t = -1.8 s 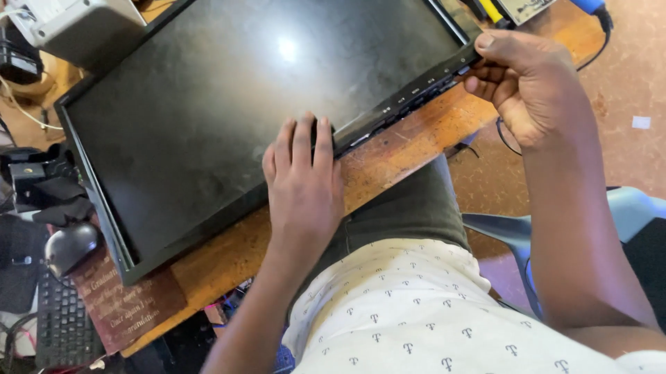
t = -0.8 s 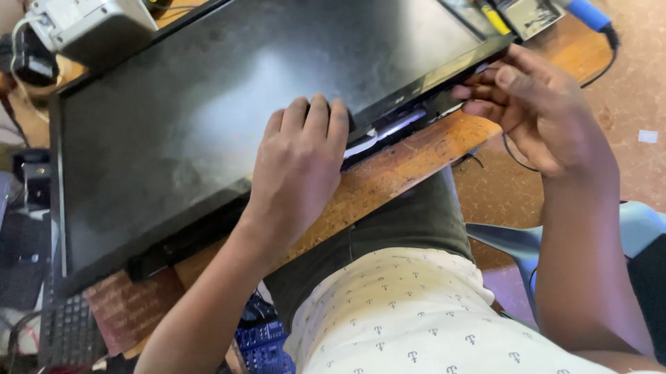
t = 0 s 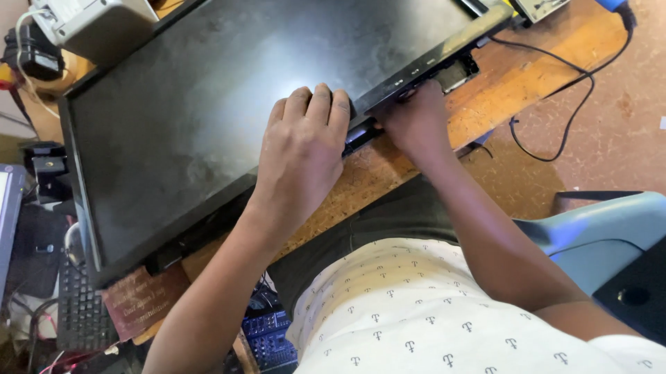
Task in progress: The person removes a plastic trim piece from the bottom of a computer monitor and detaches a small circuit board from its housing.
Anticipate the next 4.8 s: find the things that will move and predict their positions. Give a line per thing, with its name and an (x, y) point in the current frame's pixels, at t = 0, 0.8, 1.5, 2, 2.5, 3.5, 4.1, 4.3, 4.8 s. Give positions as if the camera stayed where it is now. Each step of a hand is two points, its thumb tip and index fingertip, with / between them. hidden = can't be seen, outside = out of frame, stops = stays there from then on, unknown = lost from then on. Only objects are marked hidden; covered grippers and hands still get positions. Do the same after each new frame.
black ASUS monitor: (273, 96) (260, 92) (261, 99) (276, 94) (281, 95) (271, 91) (271, 92) (278, 89) (274, 94)
left hand: (311, 122)/(336, 97) (327, 139)/(345, 110) (326, 145)/(344, 107) (329, 145)/(346, 112) (340, 151)/(351, 109) (317, 151)/(361, 93) (330, 157)/(365, 91) (361, 151)/(366, 99) (381, 132)/(391, 94)
right hand: (378, 100)/(376, 112) (497, 51)/(495, 34) (479, 56)/(476, 32) (460, 141)/(426, 130) (385, 157)/(365, 133) (473, 60)/(477, 36) (467, 57)/(476, 40) (469, 57)/(476, 32) (477, 72)/(469, 32)

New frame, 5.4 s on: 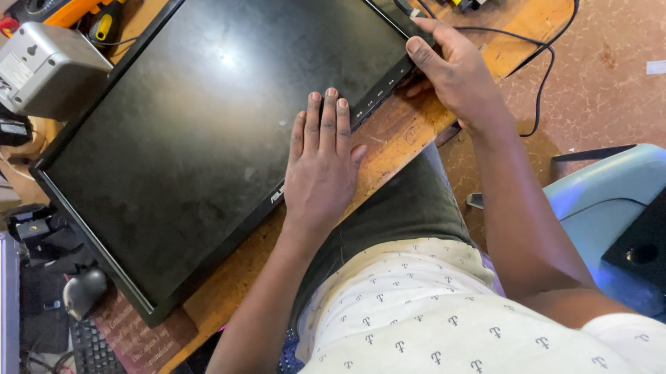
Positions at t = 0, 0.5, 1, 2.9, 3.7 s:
black ASUS monitor: (228, 122) (229, 123) (223, 120) (215, 135) (224, 144)
left hand: (361, 147)/(344, 103) (342, 141)/(341, 106) (340, 135)/(338, 102) (230, 222)/(234, 187) (266, 254)/(280, 244)
right hand: (409, 44)/(409, 22) (402, 44)/(393, 41) (399, 13)/(382, 17) (332, 41)/(338, 48) (402, 157)/(385, 163)

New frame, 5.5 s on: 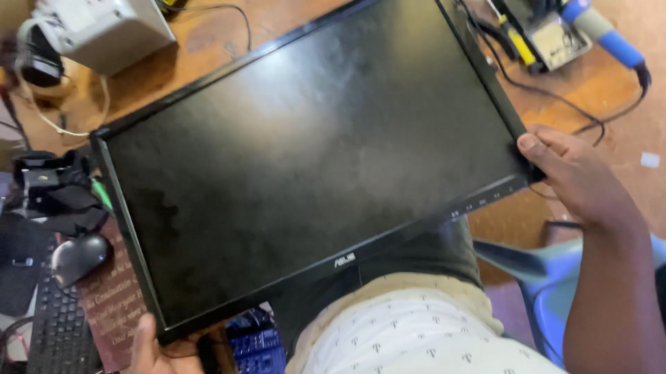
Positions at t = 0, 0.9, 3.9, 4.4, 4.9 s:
black ASUS monitor: (310, 161) (300, 142) (236, 64) (208, 82) (190, 90)
left hand: (166, 316)/(142, 318) (109, 175)/(128, 172) unknown
right hand: (519, 131)/(502, 142) (458, 23)/(487, 44) outside outside outside

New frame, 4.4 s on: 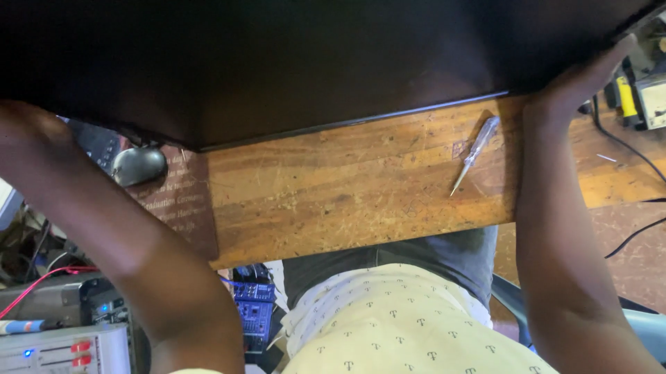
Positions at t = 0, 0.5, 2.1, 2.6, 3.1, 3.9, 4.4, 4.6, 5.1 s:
black ASUS monitor: (312, 52) (312, 58) (350, 148) (397, 192) (401, 177) (378, 120) (394, 132) (392, 146) (415, 152)
right hand: (623, 42)/outside (628, 31)/outside outside unknown

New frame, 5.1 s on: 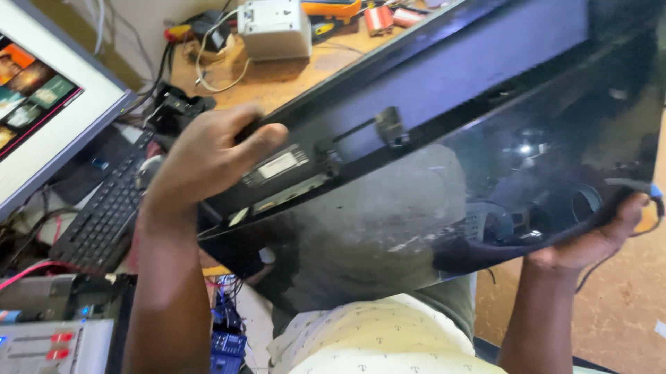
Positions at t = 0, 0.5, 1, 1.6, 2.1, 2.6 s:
black ASUS monitor: (437, 171) (404, 169) (365, 122) (379, 113) (428, 141) (411, 247)
left hand: (279, 129)/(263, 136) (321, 95)/(289, 111) (243, 16)/(247, 57) (239, 44)/(254, 52) (341, 208)/(340, 200) (354, 304)/(377, 311)
right hand: (642, 197)/(619, 146) (549, 216)/(531, 196) (525, 190)/(520, 162) (503, 73)/(515, 53) (486, 65)/(476, 68) (401, 125)/(401, 124)

